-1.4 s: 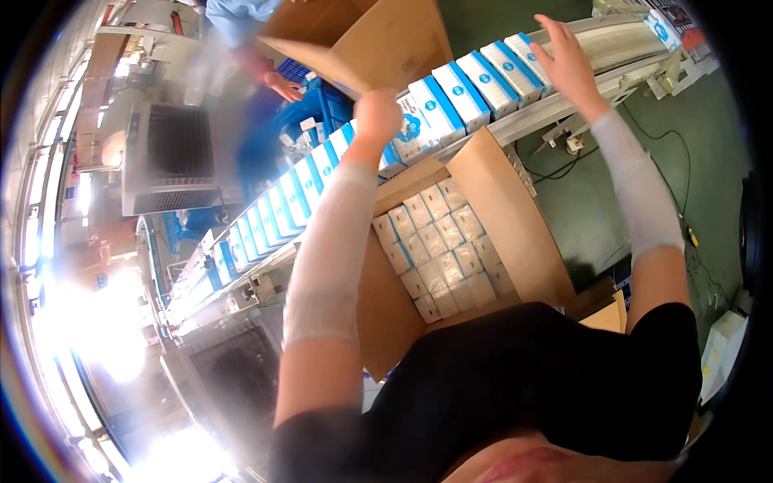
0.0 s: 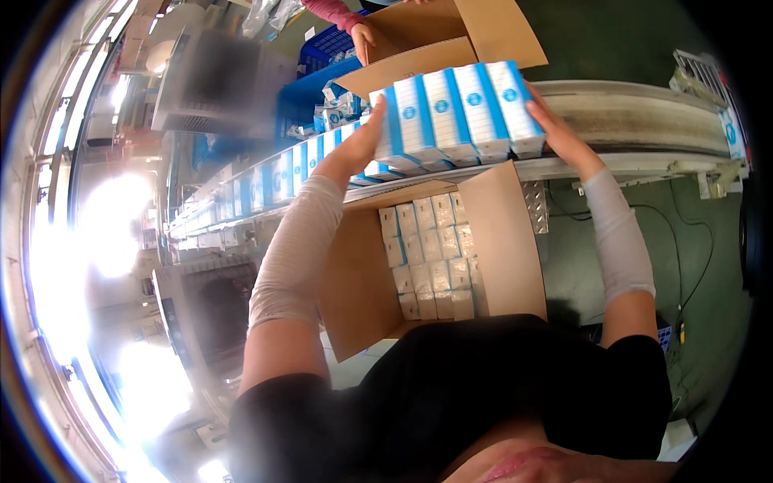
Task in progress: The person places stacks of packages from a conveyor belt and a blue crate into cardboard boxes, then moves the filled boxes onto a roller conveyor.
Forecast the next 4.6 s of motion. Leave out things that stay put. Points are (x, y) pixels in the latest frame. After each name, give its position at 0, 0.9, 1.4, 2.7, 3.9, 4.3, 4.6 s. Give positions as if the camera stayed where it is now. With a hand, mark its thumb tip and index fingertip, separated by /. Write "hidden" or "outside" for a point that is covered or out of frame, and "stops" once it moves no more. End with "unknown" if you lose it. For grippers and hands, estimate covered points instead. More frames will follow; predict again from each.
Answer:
stack of blue-and-white tissue packs: (457, 115) (522, 91) (401, 284) (405, 298) stops
stack of blue-and-white tissue packs: hidden hidden hidden (293, 190) (280, 181) (304, 170) (327, 155)
left hand: (377, 95)/(397, 109) (424, 74)/(446, 84) (299, 280)/(350, 269) (338, 264)/(332, 242) (277, 183)/(265, 183) (301, 171)/(285, 170) (308, 170)/(295, 157)
right hand: (530, 102)/(521, 82) (621, 102)/(599, 92) (556, 288)/(510, 271) (434, 280)/(428, 252) (304, 243)/(298, 231) (356, 158)/(373, 131) (377, 153)/(397, 128)

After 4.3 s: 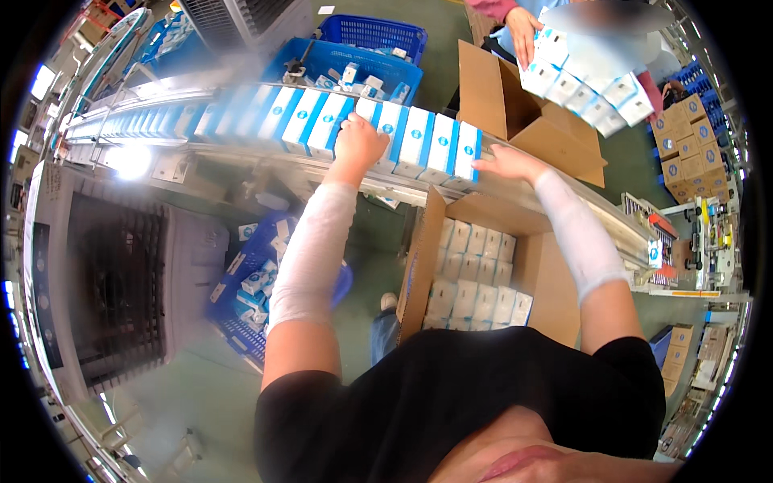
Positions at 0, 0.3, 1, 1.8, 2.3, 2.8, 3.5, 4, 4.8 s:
brown cardboard box: (483, 272) (483, 272) (483, 272) (483, 272) (483, 272) (483, 272) (467, 290) (470, 287) (400, 280)
stack of blue-and-white tissue packs: (417, 142) (474, 149) (386, 118) (558, 260) (515, 268) (512, 260) (520, 314) stops
left hand: (392, 139)/(358, 125) (453, 150)/(411, 122) (325, 99)/(316, 104) (451, 222)/(490, 196) (440, 200)/(424, 192) (489, 241)/(488, 218) (408, 362)/(392, 353) (496, 333)/(487, 301) (341, 340)/(324, 321)
right hand: (480, 166)/(490, 152) (497, 173)/(501, 160) (452, 144)/(448, 136) (611, 282)/(599, 258) (548, 237)/(531, 262) (509, 248)/(517, 222) (529, 245)/(530, 225) (504, 272)/(496, 261) (447, 231)/(464, 213)

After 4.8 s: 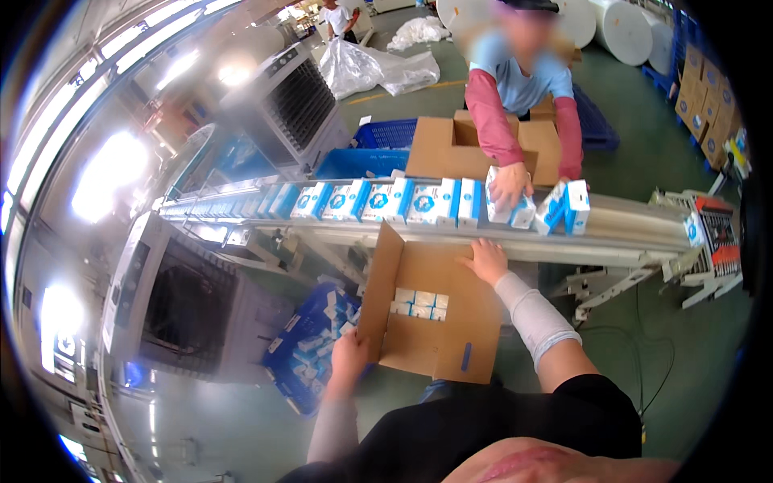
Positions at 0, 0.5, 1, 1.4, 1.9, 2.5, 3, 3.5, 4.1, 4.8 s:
brown cardboard box: (429, 308) (460, 318) (397, 338) (501, 342) (623, 409) (698, 331) (705, 266) (703, 214) stops
left hand: (369, 341)/(358, 327) (431, 304)/(418, 281) (315, 306)/(318, 298) (422, 289)/(423, 276) (647, 339)/(648, 322) (718, 263)/(714, 253) (673, 186)/(663, 179) (700, 200)/(695, 186) (697, 259)/(694, 242) (584, 423)/(567, 431)
right hand: (462, 262)/(476, 247) (521, 317)/(531, 315) (473, 328)/(492, 331) (570, 372)/(566, 380) outside/(599, 480) (700, 403)/(693, 399) (699, 240)/(694, 246) (714, 210)/(715, 200) (699, 260)/(696, 255) (609, 375)/(601, 378)

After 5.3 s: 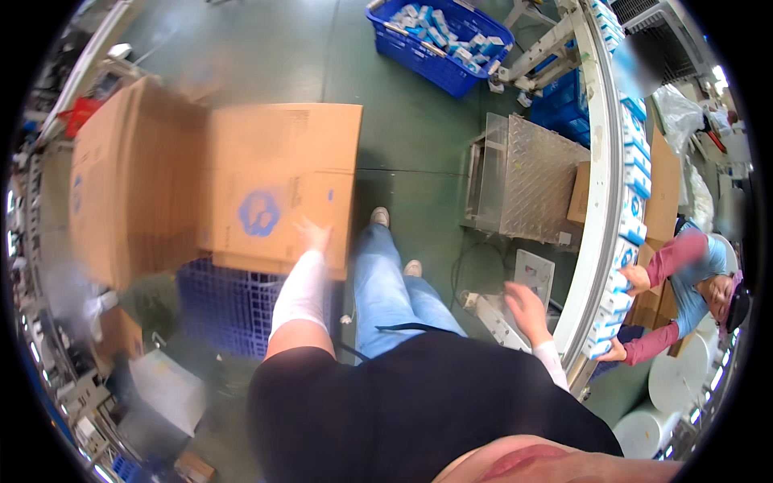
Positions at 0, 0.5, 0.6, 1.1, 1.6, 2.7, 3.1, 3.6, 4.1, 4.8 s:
brown cardboard box: (284, 184) (266, 164) (271, 159) (298, 2) outside outside outside (592, 5) outside outside
left hand: (334, 227)/(300, 216) (345, 194)/(311, 173) (343, 197)/(314, 173) outside outside outside outside outside outside outside
right hand: (508, 301)/(509, 288) (473, 259)/(472, 250) (474, 224)/(475, 216) (457, 16)/outside outside (602, 10)/(607, 15) (638, 15)/(640, 13) (624, 14)/(629, 21) (628, 31)/(629, 34) outside

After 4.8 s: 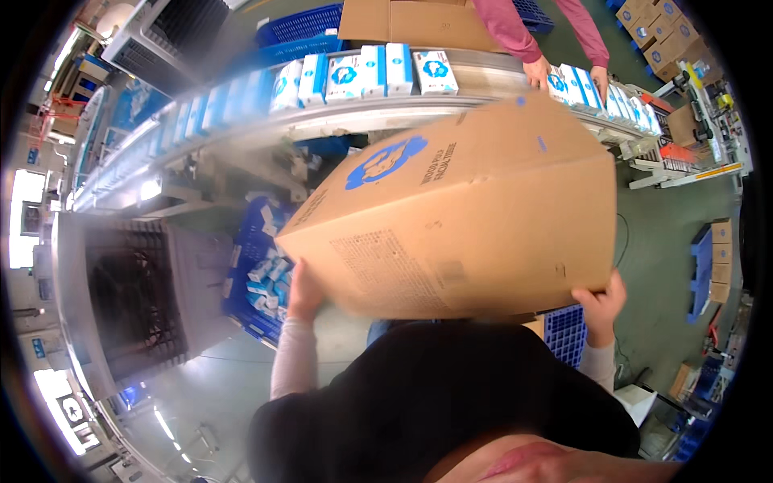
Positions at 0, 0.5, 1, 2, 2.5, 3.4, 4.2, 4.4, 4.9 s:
brown cardboard box: (459, 211) (437, 176) (435, 178) (403, 165) stops
stack of blue-and-white tissue packs: hidden hidden hidden (420, 65) (431, 77) (457, 76) (429, 76) (464, 71) (348, 62)
left hand: (296, 259)/(313, 246) (415, 234)/(422, 199) (411, 276)/(417, 239) (357, 83)/(345, 83) (348, 80)/(336, 56) (365, 76)/(344, 69) (407, 68)/(382, 80) (443, 64)/(409, 55) (292, 48)/(284, 72)
right hand: (567, 285)/(582, 262) (495, 270)/(476, 257) (459, 294)/(456, 270) (445, 56)/(444, 58) (443, 75)/(445, 68) (496, 66)/(519, 66) (466, 77)/(486, 73) (497, 73)/(507, 67) (417, 46)/(419, 46)

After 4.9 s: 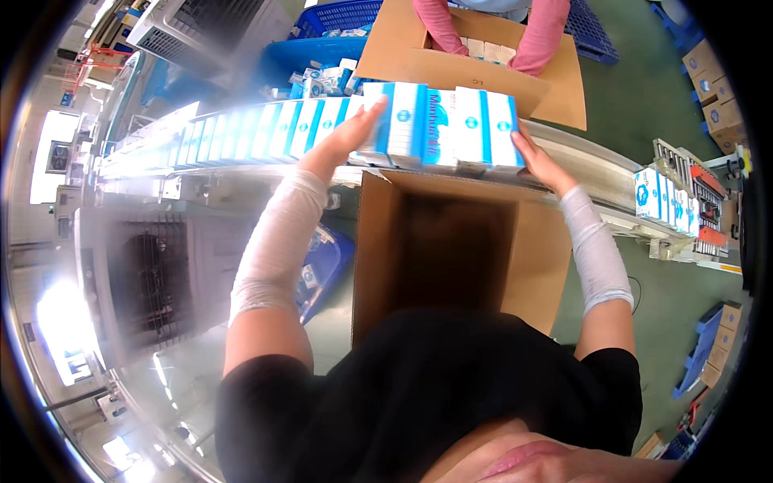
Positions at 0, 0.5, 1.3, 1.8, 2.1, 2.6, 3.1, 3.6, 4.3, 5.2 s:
brown cardboard box: (453, 254) (453, 254) (453, 254) (453, 254) (440, 271) (435, 277) (435, 277) (435, 277) (460, 274) (454, 281)
stack of blue-and-white tissue packs: (441, 127) (467, 131) (439, 302) (442, 281) (438, 277) (447, 280) (437, 284) (427, 277) (433, 283) (430, 287)
left hand: (384, 100)/(368, 111) (414, 94)/(432, 111) (371, 267)/(380, 266) (396, 318)/(411, 293) (370, 296)/(382, 266) (455, 261)/(467, 234) (447, 263)/(458, 244) (458, 265)/(464, 254) (380, 301)/(371, 264) (377, 304)/(365, 265)
right hand: (517, 133)/(515, 120) (542, 143)/(520, 136) (516, 304)/(507, 289) (469, 288)/(467, 270) (467, 265)/(470, 253) (479, 276)/(480, 269) (465, 275)/(467, 257) (466, 310)/(467, 302) (438, 276)/(435, 248) (447, 257)/(457, 251)

